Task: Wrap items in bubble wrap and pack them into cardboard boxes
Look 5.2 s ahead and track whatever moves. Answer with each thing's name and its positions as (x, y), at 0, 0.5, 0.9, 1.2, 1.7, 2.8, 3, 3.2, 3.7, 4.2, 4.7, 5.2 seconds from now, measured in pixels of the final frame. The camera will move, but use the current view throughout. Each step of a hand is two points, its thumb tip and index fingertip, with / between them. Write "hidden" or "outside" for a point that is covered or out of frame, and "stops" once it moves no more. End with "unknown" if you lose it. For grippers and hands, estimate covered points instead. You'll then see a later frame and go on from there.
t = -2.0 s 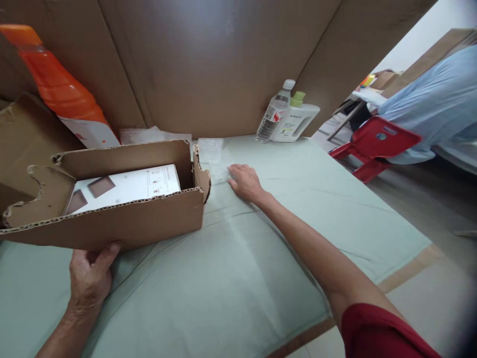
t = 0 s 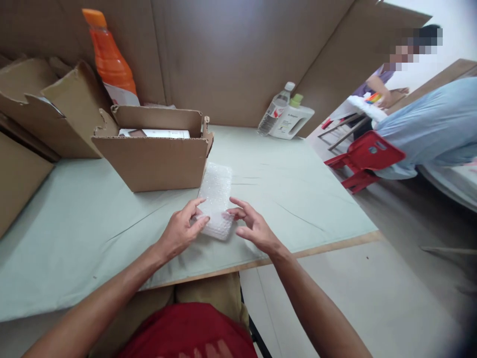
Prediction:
bubble wrap sheet: (215, 201) (212, 202) (212, 199) (212, 216) (214, 227) (209, 238) (210, 250) (213, 247) (206, 231) (192, 248) (226, 213) (202, 133)
left hand: (206, 218)/(205, 201) (194, 220)/(195, 198) (195, 230)/(202, 212) (195, 237)/(201, 222) (192, 248)/(202, 231) (194, 237)/(198, 215) (195, 246)/(200, 216) (194, 244)/(201, 218) (136, 215)/(132, 205) (135, 218)/(131, 208) (124, 201)/(108, 181) (145, 188)/(134, 168)
right hand: (233, 223)/(228, 201) (225, 217)/(224, 204) (213, 235)/(207, 230) (222, 241)/(216, 235) (217, 248)/(211, 240) (212, 240)/(215, 231) (213, 247)/(209, 235) (214, 246)/(212, 233) (218, 227)/(217, 224) (216, 235)/(211, 225) (236, 203)/(232, 202) (206, 124)/(203, 126)

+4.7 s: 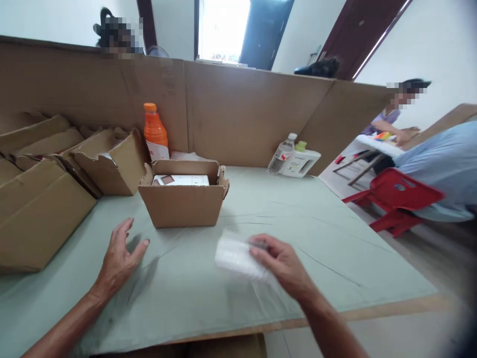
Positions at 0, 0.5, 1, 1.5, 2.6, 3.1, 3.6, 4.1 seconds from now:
open cardboard box holding a white carton: (183, 196) (185, 194) (184, 191) (184, 190) (63, 210) (49, 209) stops
bubble wrap sheet: (240, 257) (218, 179) (211, 175) (85, 171) (85, 171) (85, 171) hidden hidden
left hand: (146, 237)/(136, 217) (164, 225)/(157, 205) (164, 225)/(159, 206) (169, 212)/(159, 193) unknown
right hand: (250, 247)/(246, 246) (221, 172)/(218, 172) (215, 167)/(211, 169) (209, 199)/(215, 190) (125, 216)/(127, 199) (120, 289)/(120, 263) (156, 297)/(153, 272) (187, 273)/(186, 253)

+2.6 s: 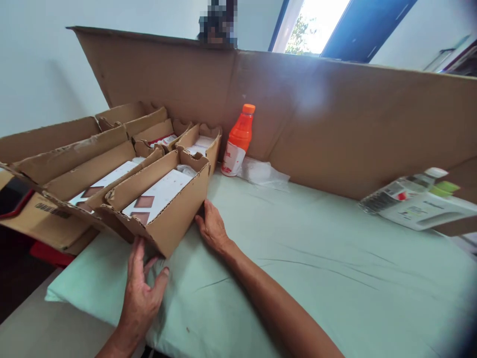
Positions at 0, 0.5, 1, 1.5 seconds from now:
right hand: (198, 220)/(200, 202) (193, 305)/(192, 272) (228, 333)/(223, 297) (265, 320)/(259, 289)

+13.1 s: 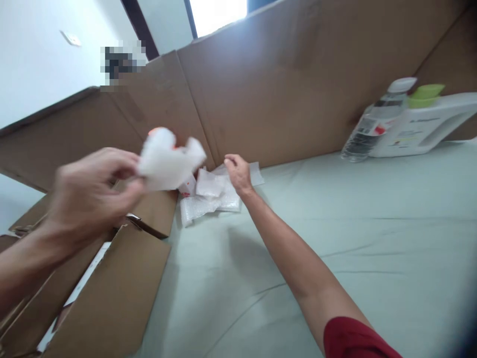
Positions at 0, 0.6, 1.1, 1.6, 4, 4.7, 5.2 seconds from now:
open cardboard box holding a white carton: (108, 293) (108, 293) (108, 293) (108, 293) hidden (211, 273) (208, 270)
folded white bubble wrap piece: (170, 162) (218, 182) (213, 182) stops
long bubble wrap strip: hidden hidden hidden hidden (248, 183) outside outside
left hand: (136, 177)/(137, 172) (225, 199)/(222, 188) (218, 203)/(215, 195) (209, 214)/(200, 202) unknown
right hand: (227, 160)/(223, 156) (234, 197)/(228, 188) (241, 193)/(238, 183) (236, 194)/(235, 187) (261, 192)/(262, 195) outside outside/(350, 352)

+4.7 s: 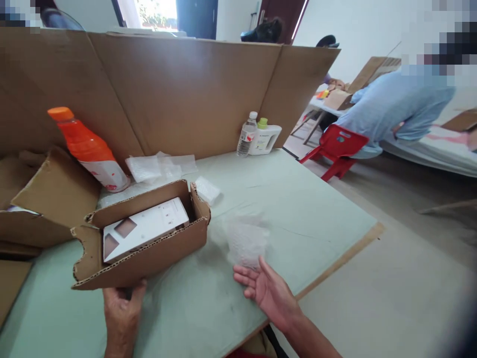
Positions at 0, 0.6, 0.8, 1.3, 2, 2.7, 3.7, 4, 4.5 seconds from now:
open cardboard box holding a white carton: (143, 239) (140, 238) (145, 238) (136, 238) (136, 218) stops
long bubble wrap strip: (247, 239) (263, 211) (263, 211) (263, 211) (256, 222) (233, 279) (214, 267) (216, 266) (228, 254)
small folded bubble wrap piece: (207, 190) (207, 190) (207, 190) (207, 190) (207, 190) (207, 190) (232, 200) (226, 201) (238, 197)
left hand: (145, 274)/(123, 263) (145, 276)/(123, 267) (144, 276)/(123, 267) (141, 269)/(121, 267) (162, 306)/(151, 286) (226, 296)/(232, 282) (209, 295)/(207, 280) (211, 294)/(207, 281) (225, 289)/(212, 263)
right hand: (252, 255)/(244, 265) (233, 247)/(224, 246) (212, 201)/(208, 195) (204, 219)/(191, 218) (255, 210)/(248, 211) (238, 226)/(228, 231) (241, 187)/(240, 185) (237, 212)/(231, 207) (243, 192)/(240, 196)

